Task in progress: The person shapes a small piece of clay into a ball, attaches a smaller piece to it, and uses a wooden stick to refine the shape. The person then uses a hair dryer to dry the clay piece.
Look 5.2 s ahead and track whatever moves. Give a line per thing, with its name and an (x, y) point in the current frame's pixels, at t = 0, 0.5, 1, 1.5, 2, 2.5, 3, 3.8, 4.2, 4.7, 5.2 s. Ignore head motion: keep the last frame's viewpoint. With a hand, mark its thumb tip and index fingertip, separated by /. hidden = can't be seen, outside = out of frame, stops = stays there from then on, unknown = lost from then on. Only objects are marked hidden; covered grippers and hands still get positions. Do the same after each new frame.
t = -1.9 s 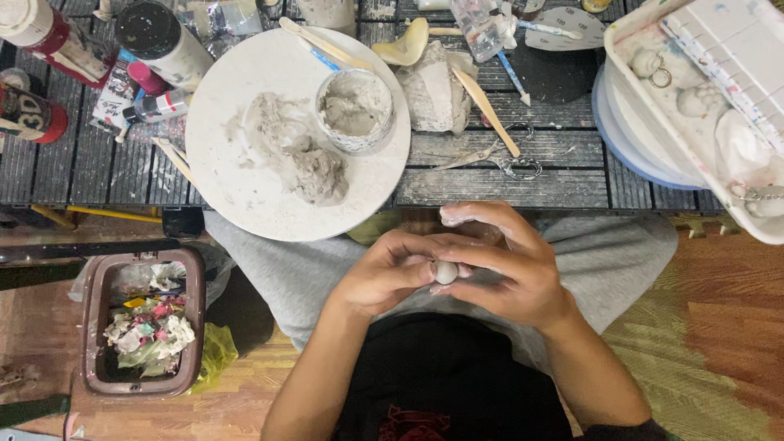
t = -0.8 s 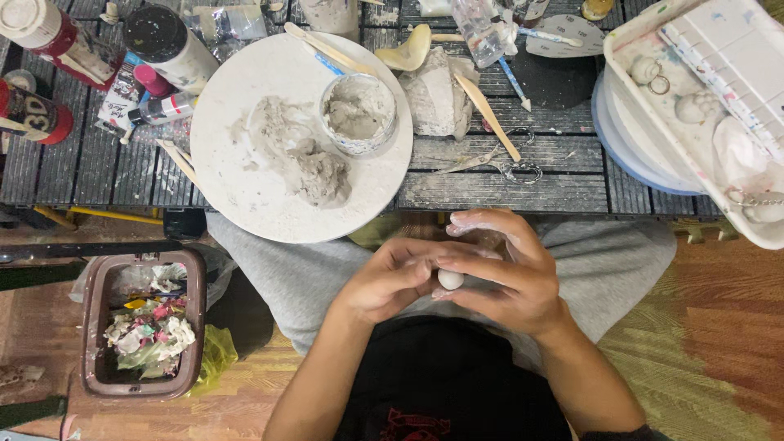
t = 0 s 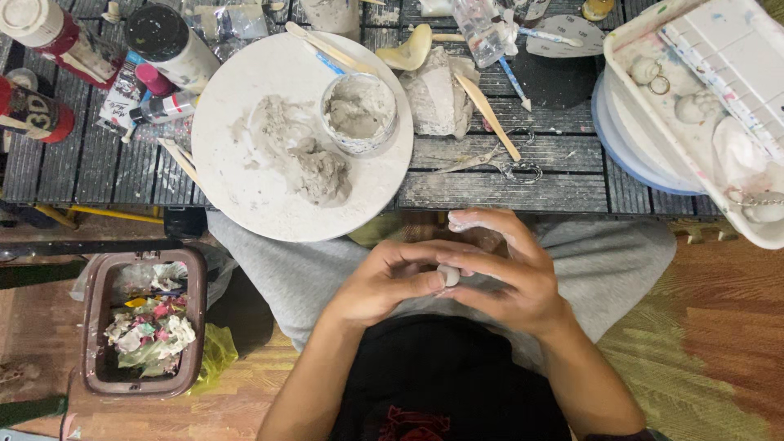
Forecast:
small gray clay ball: (448, 274) (436, 255) (497, 289) (461, 171) (398, 63) outside outside outside outside outside outside
round white turntable: (303, 137) (303, 137) (303, 137) (303, 137) (303, 137) (303, 137) (303, 137) (303, 137) outside outside outside
rough gray clay lump: (322, 176) (322, 176) (322, 176) (322, 176) (322, 176) (322, 176) (322, 176) outside outside outside outside
left hand: (444, 288)/(464, 264) (443, 273)/(438, 238) (493, 331)/(495, 259) (452, 233)/(455, 131) (398, 190)/(430, 12) (391, 91)/outside outside outside outside outside outside
right hand: (445, 306)/(451, 268) (451, 298)/(465, 228) (502, 290)/(468, 269) (491, 201)/(431, 190) (470, 118)/(375, 149) (445, 84)/(380, 128) (419, 92)/(378, 90) outside outside outside outside

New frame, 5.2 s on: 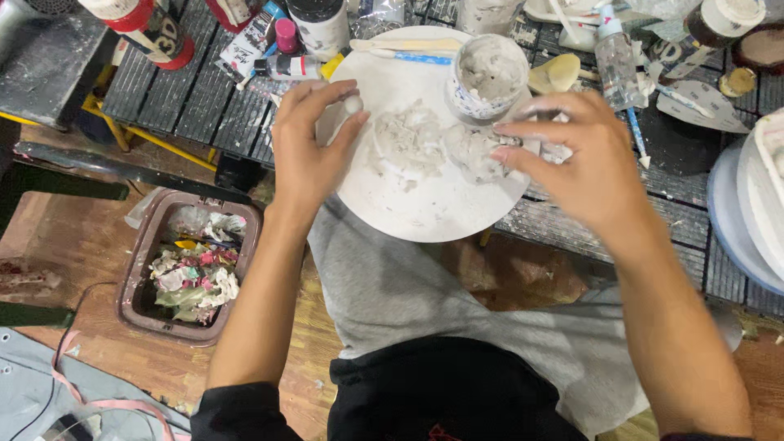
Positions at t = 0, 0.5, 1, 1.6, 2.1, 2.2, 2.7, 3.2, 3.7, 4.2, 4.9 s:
small gray clay ball: (353, 105) (388, 170) (433, 183) (490, 199) stops
round white turntable: (428, 134) (427, 131) (431, 134) (437, 136) (437, 136) (437, 136) (437, 136) (437, 136) (437, 136) (437, 136) (449, 135)
rough gray clay lump: (480, 152) (490, 115) (478, 123) (485, 121) (478, 116) (476, 116) (480, 115) (480, 116) (484, 117) (490, 116) (424, 185)
tiny gray clay piece: hidden hidden hidden hidden hidden hidden hidden hidden hidden (510, 81) (537, 175)
left hand: (361, 116)/(349, 86) (396, 186)/(385, 152) (486, 221)/(489, 197) (486, 223)/(482, 188) (432, 195)/(439, 172) (425, 193)/(435, 173) (425, 190)/(436, 173) (431, 190)/(441, 170) (464, 171)/(463, 136) (490, 151)/(479, 98) (532, 195)/(543, 163)
right hand: (500, 160)/(504, 129) (504, 151)/(512, 91) (497, 134)/(497, 105) (503, 134)/(512, 114) (503, 113)/(507, 110) (500, 112)/(506, 111) (500, 127)/(502, 110) (498, 113)/(511, 101) (507, 109)/(512, 99) (512, 93)/(523, 82) (554, 180)/(542, 169)

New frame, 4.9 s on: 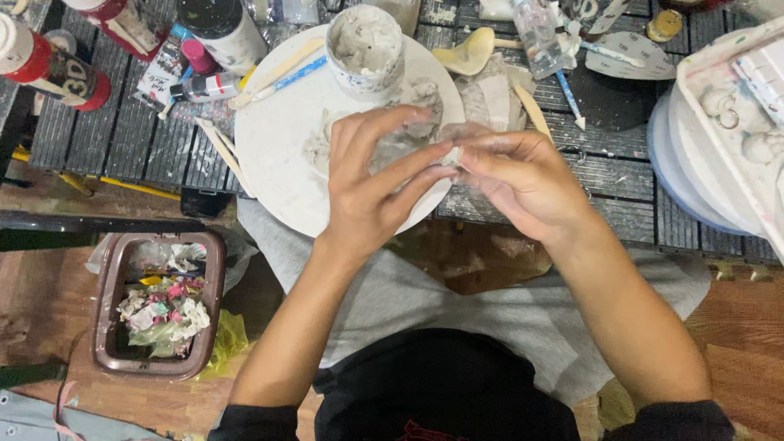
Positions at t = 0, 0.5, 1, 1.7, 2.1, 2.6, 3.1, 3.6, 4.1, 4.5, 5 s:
tiny gray clay piece: (451, 156) (446, 188) (434, 231) hidden hidden (458, 235) (462, 272) (462, 268) (467, 278) (455, 280) (452, 268)
tiny gray clay piece: hidden hidden hidden (291, 254) (270, 255) (407, 266) (429, 288) (421, 278) (411, 275) (411, 289) (407, 265)
left hand: (447, 177)/(445, 143) (444, 200)/(445, 172) (433, 241)/(427, 219) (298, 254)/(296, 245) (278, 257)/(272, 248) (404, 277)/(407, 256) (430, 298)/(420, 284) (414, 287)/(417, 272) (400, 282)/(413, 268) (409, 294)/(406, 281) (406, 268)/(414, 256)
right hand: (474, 157)/(460, 148) (459, 186)/(444, 180) (452, 224)/(433, 225) (417, 247)/(435, 211) (437, 246)/(445, 218) (463, 245)/(464, 215) (466, 278)/(472, 262) (476, 268)/(472, 255) (470, 282)/(478, 273) (463, 282)/(463, 267) (462, 274)/(459, 261)

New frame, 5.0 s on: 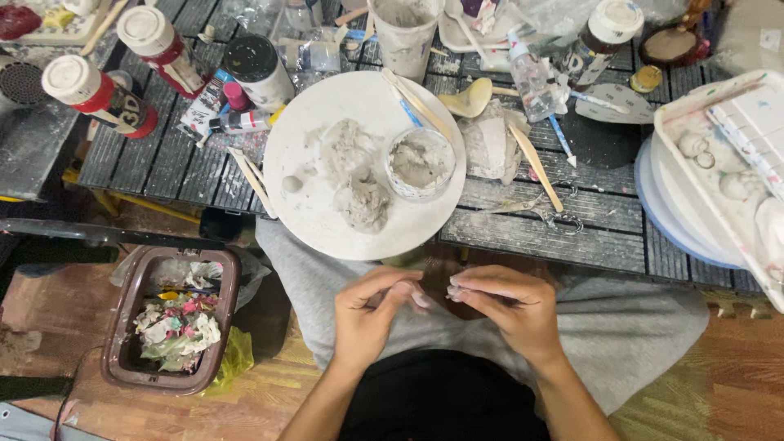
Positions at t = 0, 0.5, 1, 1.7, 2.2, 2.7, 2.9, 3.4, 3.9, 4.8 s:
tiny gray clay piece: (454, 289) (452, 281) (440, 287) (418, 271) (429, 266) (425, 267) (417, 267) (417, 260) (416, 236) (416, 252)
tiny gray clay piece: (413, 284) (413, 278) (393, 286) (390, 269) (407, 259) (395, 260) (388, 260) (361, 235) (325, 203) hidden
left hand: (412, 287)/(420, 276) (406, 285)/(412, 269) (394, 291)/(384, 280) (387, 277)/(387, 259) (396, 265)/(402, 249) (391, 263)/(395, 251) (385, 267)/(387, 252) (297, 140)/(295, 123) (323, 219)/(285, 180) (346, 190)/(347, 171)
right hand: (464, 295)/(462, 282) (467, 285)/(460, 270) (441, 291)/(454, 284) (428, 270)/(421, 256) (437, 271)/(437, 258) (435, 264)/(428, 249) (429, 270)/(422, 254) (430, 264)/(423, 248) (424, 248)/(427, 219) (419, 262)/(421, 243)

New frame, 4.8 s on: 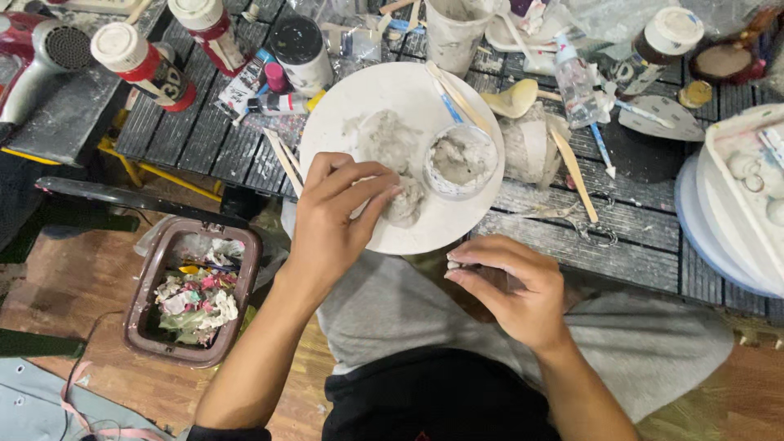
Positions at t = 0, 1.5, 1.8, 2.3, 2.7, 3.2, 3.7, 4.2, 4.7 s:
tiny gray clay piece: (453, 265) (452, 289) (451, 288) (451, 293) (468, 298) (461, 295) (460, 293) (412, 203) (413, 187)
left hand: (390, 197)/(393, 178) (443, 297)/(450, 287) (444, 295)/(451, 287) (438, 296)/(446, 289) (429, 304)/(432, 288) (416, 303)/(429, 294) (400, 294)/(408, 286) (382, 189)/(389, 166) (396, 203)/(403, 179)
right hand: (455, 274)/(459, 256) (451, 298)/(467, 269) (451, 296)/(466, 271) (453, 299)/(471, 270) (466, 301)/(499, 254) (465, 295)/(471, 270) (457, 294)/(464, 281) (416, 209)/(415, 194) (419, 196)/(425, 178)

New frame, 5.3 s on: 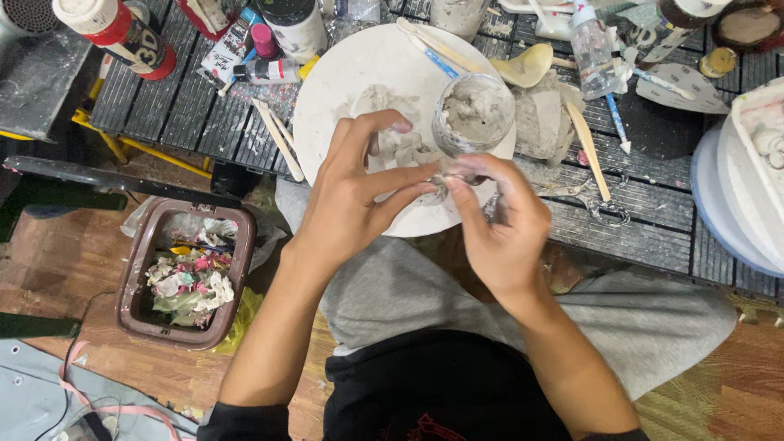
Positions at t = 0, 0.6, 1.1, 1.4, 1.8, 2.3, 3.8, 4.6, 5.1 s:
tiny gray clay piece: (443, 179) (473, 214) (470, 219) (458, 232) (460, 264) (482, 265) (483, 302) (499, 297) (505, 299)
left hand: (430, 196)/(434, 165) (432, 191)/(423, 166) (421, 204)/(415, 185) (428, 240)/(434, 225) (443, 268)/(441, 253) (442, 277)/(446, 254) (444, 302)/(454, 274) (466, 313)/(486, 290) (473, 320)/(504, 296)
right hand: (452, 182)/(465, 157) (461, 223)/(487, 186) (464, 231)/(483, 205) (472, 239)/(479, 216) (462, 266)/(474, 253) (480, 269)/(489, 245) (478, 312)/(500, 292) (502, 298)/(519, 280) (504, 306)/(523, 292)

